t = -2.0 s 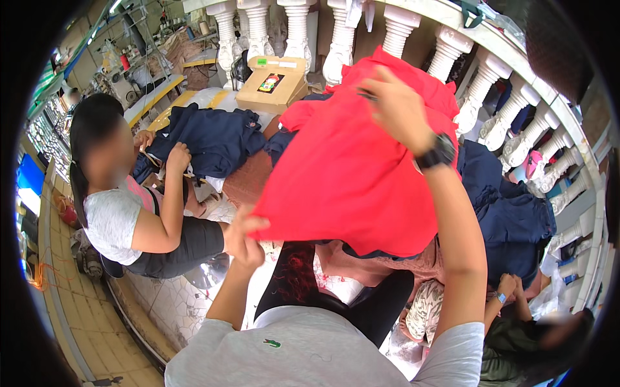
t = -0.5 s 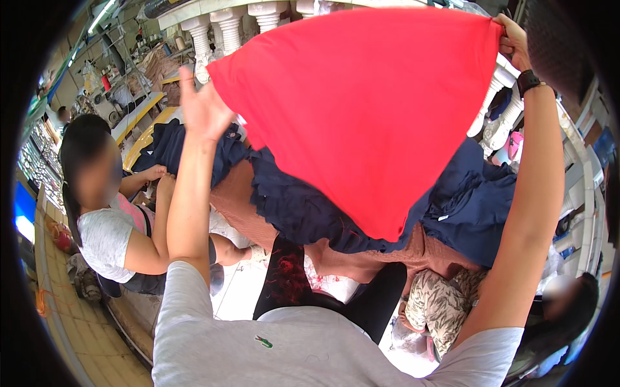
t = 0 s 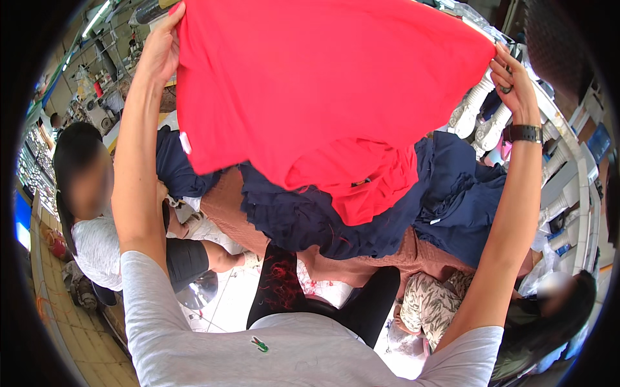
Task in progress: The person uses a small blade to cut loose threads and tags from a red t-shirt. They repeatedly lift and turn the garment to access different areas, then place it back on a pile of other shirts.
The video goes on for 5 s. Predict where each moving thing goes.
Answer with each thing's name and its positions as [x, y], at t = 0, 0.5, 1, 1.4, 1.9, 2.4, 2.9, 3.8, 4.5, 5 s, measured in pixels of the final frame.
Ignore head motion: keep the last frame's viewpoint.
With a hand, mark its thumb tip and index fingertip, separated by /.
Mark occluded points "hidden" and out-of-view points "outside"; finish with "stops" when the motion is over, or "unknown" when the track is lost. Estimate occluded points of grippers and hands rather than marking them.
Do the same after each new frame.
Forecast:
red t-shirt: [325, 77] [330, 72] [331, 57] [360, 54] [353, 90] stops
red t-shirt with black tag: [363, 184] [363, 184] [363, 184] [363, 184] [363, 184] [354, 131] [342, 87] [344, 151] stops
small black thread snips: hidden hidden hidden hidden hidden hidden [425, 38] [370, 221] [365, 231] [352, 246]
left hand: [186, 16]/[199, 13] outside outside [258, 14]/[256, 13] [328, 190]/[327, 171] [323, 92]/[326, 81] [294, 31]/[299, 26] [330, 215]/[325, 203] [340, 217]/[340, 210] [343, 222]/[340, 224]
right hand: [487, 51]/[481, 49] [499, 55]/[495, 44] unknown

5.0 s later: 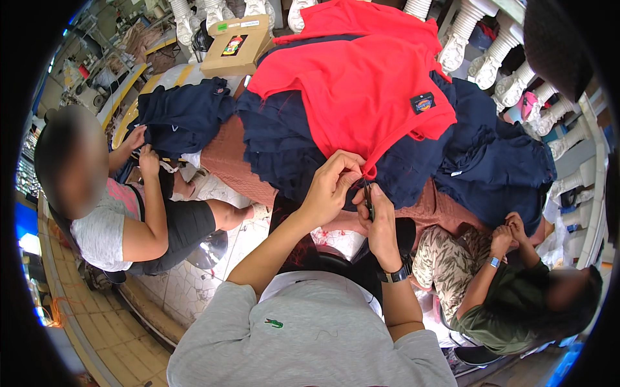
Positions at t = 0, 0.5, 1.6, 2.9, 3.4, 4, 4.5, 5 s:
red t-shirt with black tag: [358, 89] [360, 90] [359, 93] [360, 93] [362, 100] stops
small black thread snips: [369, 199] [369, 195] [357, 192] [391, 173] [400, 180] [398, 181] [401, 186] [361, 198]
left hand: [358, 171]/[355, 173] [357, 172]/[355, 175] [351, 172]/[350, 174] [368, 163]/[363, 151] [351, 204]/[349, 202] [351, 209]/[346, 205] [358, 189]/[355, 187] [355, 190]/[353, 191]
right hand: [375, 187]/[359, 204] [373, 178]/[359, 201] [367, 181]/[353, 204] [378, 168]/[378, 165] [382, 174]/[380, 170] [383, 173]/[382, 173] [390, 176]/[389, 180] [367, 192]/[356, 209]

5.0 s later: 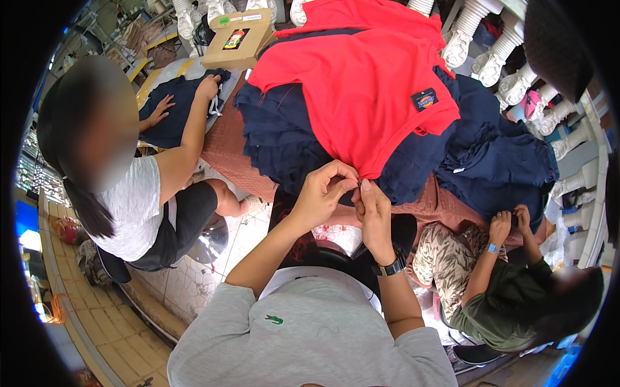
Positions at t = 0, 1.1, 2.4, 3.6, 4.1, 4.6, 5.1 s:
small black thread snips: [360, 190] [388, 180] [366, 196] [405, 180] [407, 178] [404, 179] [361, 202]
left hand: [354, 181]/[353, 182] [359, 169]/[358, 166] [357, 171]/[354, 172] [365, 184]/[355, 171] [358, 178]/[353, 172] [353, 175]/[351, 176] [351, 184]/[348, 178]
right hand: [367, 183]/[356, 200] [374, 169]/[371, 182] [377, 186]/[357, 201] [392, 171]/[389, 177] [396, 169]/[392, 176] [392, 169]/[390, 176] [368, 193]/[354, 211]

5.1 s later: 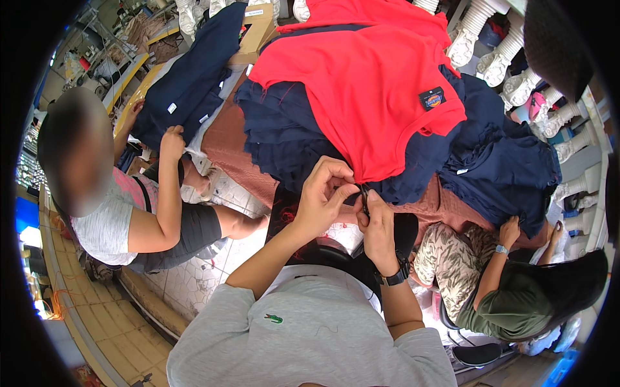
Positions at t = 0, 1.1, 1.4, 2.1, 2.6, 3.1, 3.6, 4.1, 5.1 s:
red t-shirt with black tag: [364, 87] [364, 89] [365, 87] [367, 72] [364, 69] stops
small black thread snips: [365, 201] [364, 207] [406, 184] [425, 137] [410, 131] [424, 151] [410, 168] [405, 169] [412, 132]
left hand: [356, 184]/[352, 177] [345, 194]/[341, 191] [360, 193]/[350, 169] [344, 110]/[333, 74] [380, 129]/[363, 109] [388, 114]/[388, 120] [394, 130]/[390, 135] [396, 141]/[391, 144] [362, 132]/[358, 105]
right hand: [373, 193]/[357, 210] [373, 191]/[363, 212] [388, 177]/[395, 165] [400, 120]/[409, 108] [385, 118]/[388, 110] [401, 134]/[404, 127] [422, 151]/[400, 169] [413, 151]/[395, 172] [384, 127]/[385, 111]

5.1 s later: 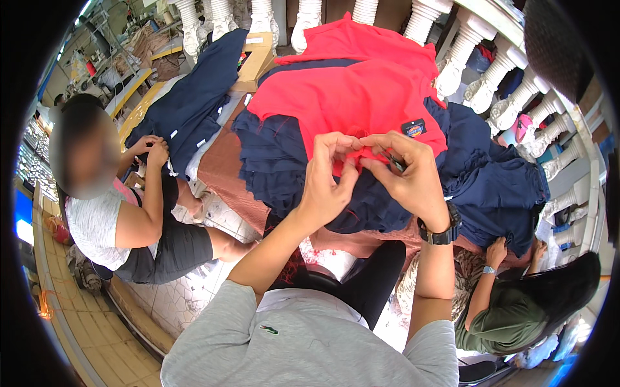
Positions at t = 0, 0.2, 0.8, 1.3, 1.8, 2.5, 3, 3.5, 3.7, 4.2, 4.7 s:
red t-shirt with black tag: [356, 103] [355, 100] [354, 102] [354, 103] [355, 104] [356, 105] [354, 106] [352, 114] [352, 114] [336, 98] [379, 111]
small black thread snips: [395, 163] [405, 156] [408, 161] [408, 160] [412, 161] [390, 198] [387, 194] [404, 205] [408, 204] [446, 155] [468, 120]
left hand: [350, 163]/[347, 138] [344, 150]/[349, 131] [368, 147]/[369, 141] [370, 150]/[371, 152] [374, 156]/[377, 153] [377, 166]/[373, 168] [374, 177]/[369, 178] [351, 214]/[352, 207] [280, 130]/[273, 117] [249, 74]/[244, 66] [319, 136]/[351, 102]
right hand: [370, 159]/[372, 144] [379, 149]/[376, 141] [387, 152]/[383, 150] [392, 157]/[389, 159] [397, 162]/[391, 164] [401, 181]/[380, 203] [392, 176]/[379, 200] [412, 190]/[398, 207] [379, 189]/[391, 185] [349, 54]/[350, 45] [459, 123]/[462, 107]

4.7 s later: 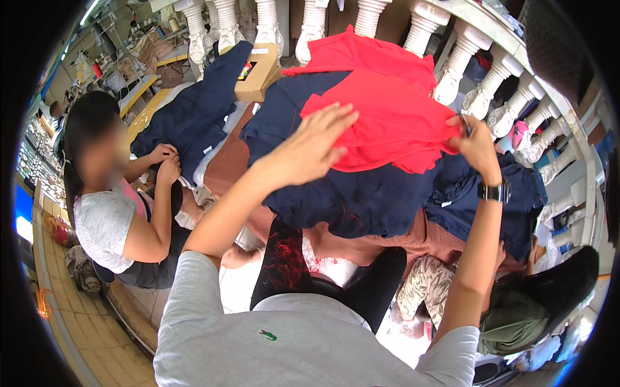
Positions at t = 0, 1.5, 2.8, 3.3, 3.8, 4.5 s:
small black thread snips: [466, 127] [355, 184] [379, 190] [359, 183] [363, 183] [388, 168]
left hand: [328, 143]/[358, 111] [345, 160]/[344, 160] [323, 192]/[332, 188] [345, 157]/[342, 159] [341, 176]/[342, 173] [349, 160]/[348, 154]
right hand: [458, 130]/[460, 115] [364, 168]/[344, 188] [379, 171]/[368, 191] [363, 167]/[350, 188] [367, 162]/[362, 188] [366, 156]/[366, 154]

